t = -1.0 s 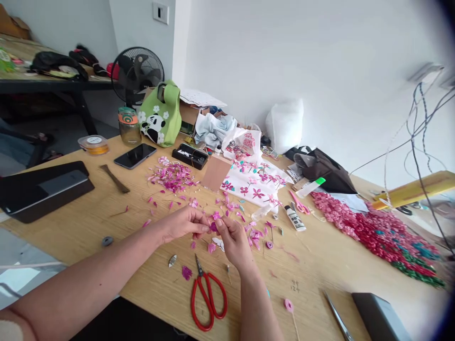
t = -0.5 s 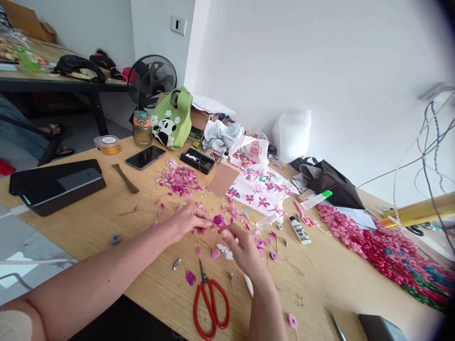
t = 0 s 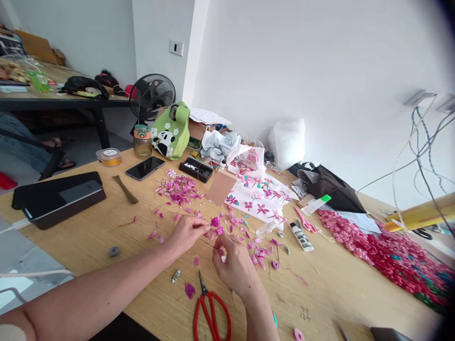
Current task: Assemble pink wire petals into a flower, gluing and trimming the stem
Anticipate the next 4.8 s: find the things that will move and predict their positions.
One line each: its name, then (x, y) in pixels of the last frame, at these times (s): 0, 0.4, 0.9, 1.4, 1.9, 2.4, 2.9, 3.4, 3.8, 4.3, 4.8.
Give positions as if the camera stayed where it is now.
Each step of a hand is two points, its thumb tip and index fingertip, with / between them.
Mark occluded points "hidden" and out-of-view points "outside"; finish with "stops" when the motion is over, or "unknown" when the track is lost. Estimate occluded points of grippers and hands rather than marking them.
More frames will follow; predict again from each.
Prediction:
pink flower on a wire stem: (215, 223) (217, 229) (211, 217) (220, 233) (221, 233) (218, 236) (221, 233) (218, 234) (218, 236) (215, 236) (220, 235)
small light pink blossom on a wire: (220, 252) (221, 239) (220, 240) (213, 253) stops
left hand: (212, 227)/(212, 235) (215, 234)/(218, 241) (210, 223)/(210, 230) (218, 237)/(217, 244) (222, 242)/(222, 241) (216, 238)/(213, 242) (219, 236)/(215, 241) (214, 235)/(212, 239) (218, 237)/(214, 241) (213, 238)/(211, 240) (219, 235)/(216, 239)
right hand: (221, 252)/(216, 251) (220, 242)/(217, 239) (220, 241)/(218, 243) (218, 235)/(218, 234) (221, 233)/(224, 243) (219, 236)/(216, 241) (225, 235)/(220, 239) (222, 235)/(217, 241) (219, 233)/(217, 240) (216, 236)/(214, 239) (222, 232)/(220, 237)

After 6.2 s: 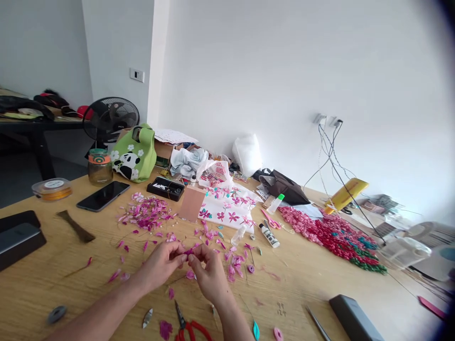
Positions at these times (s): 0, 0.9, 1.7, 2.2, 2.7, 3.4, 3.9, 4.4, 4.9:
pink flower on a wire stem: (188, 257) (190, 258) (189, 260) (189, 256) (190, 257) hidden hidden (192, 251) (195, 249)
left hand: (190, 255)/(182, 264) (193, 256)/(188, 263) (190, 263)/(184, 271) (193, 258)/(190, 267) (194, 262)/(190, 269) (176, 292)/(165, 297) (184, 271)/(175, 282) (193, 260)/(185, 272) (192, 261)/(193, 264)
right hand: (192, 254)/(191, 263) (190, 252)/(193, 263) (190, 259)/(193, 272) (191, 255)/(193, 268) (190, 255)/(195, 273) (172, 292)/(170, 305) (187, 273)/(189, 288) (194, 255)/(198, 273) (198, 250)/(199, 269)

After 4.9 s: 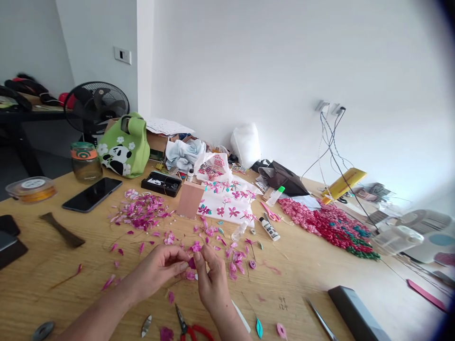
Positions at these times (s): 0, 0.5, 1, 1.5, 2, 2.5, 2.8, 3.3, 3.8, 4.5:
pink flower on a wire stem: (195, 252) (193, 259) (195, 254) (192, 249) (191, 249) (190, 247) (188, 241) (191, 245) (189, 244) (192, 249)
left hand: (192, 266)/(193, 268) (193, 265)/(186, 274) (194, 265)/(188, 269) (192, 260)/(187, 262) (191, 257)/(189, 263) (188, 253)/(184, 260) (186, 248)/(183, 255) (187, 251)/(185, 256) (187, 251)/(184, 256) (188, 254)/(185, 261)
right hand: (198, 253)/(199, 273) (195, 253)/(198, 273) (199, 246)/(200, 266) (196, 246)/(196, 257) stops

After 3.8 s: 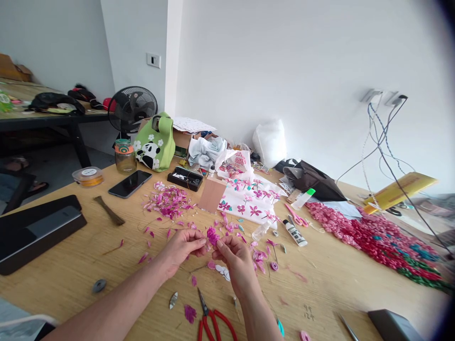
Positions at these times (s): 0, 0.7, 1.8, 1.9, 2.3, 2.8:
pink flower on a wire stem: (212, 235) (214, 240) (153, 273) (144, 276) (133, 283) (139, 288)
dark magenta petal piece: (190, 313) (190, 313) (190, 313) (190, 313) (181, 322) (164, 339)
left hand: (210, 241)/(207, 246) (211, 244)/(208, 251) (148, 284)/(147, 294) (138, 289)/(135, 304) (128, 295)/(125, 313) (134, 299)/(136, 313)
right hand: (219, 240)/(220, 246) (217, 242)/(217, 246) (200, 268)/(197, 269) (194, 283)/(191, 287) (191, 309)/(188, 310) (167, 321)/(164, 327)

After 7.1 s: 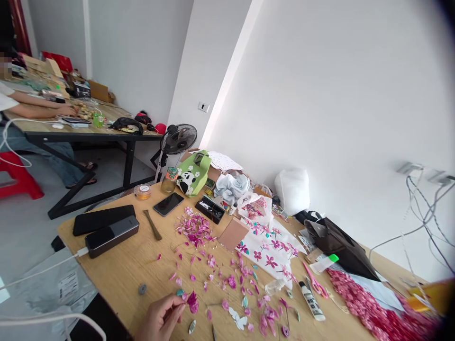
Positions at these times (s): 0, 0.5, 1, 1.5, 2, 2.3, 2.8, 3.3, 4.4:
pink flower on a wire stem: (193, 302) (192, 301) (190, 293) (216, 321) (230, 334) (232, 337) outside outside outside
left hand: (185, 304)/(185, 319) (183, 303)/(184, 314) (183, 297)/(182, 306) (214, 327)/outside (231, 340)/outside outside outside outside outside

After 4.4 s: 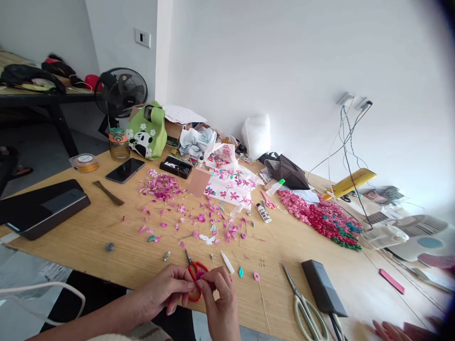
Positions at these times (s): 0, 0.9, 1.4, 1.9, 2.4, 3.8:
pink flower on a wire stem: (198, 283) (168, 288) (151, 266) (144, 270) (136, 273) (133, 277)
left hand: (196, 285)/(192, 294) (164, 295)/(160, 303) (141, 272)/(141, 282) (136, 275)/(130, 287) (129, 279)/(122, 292) (126, 282)/(119, 298)
right hand: (202, 279)/(200, 285) (168, 284)/(173, 284) (154, 259)/(157, 255) (161, 242)/(154, 244) (168, 225)/(164, 228) (164, 241)/(159, 244)

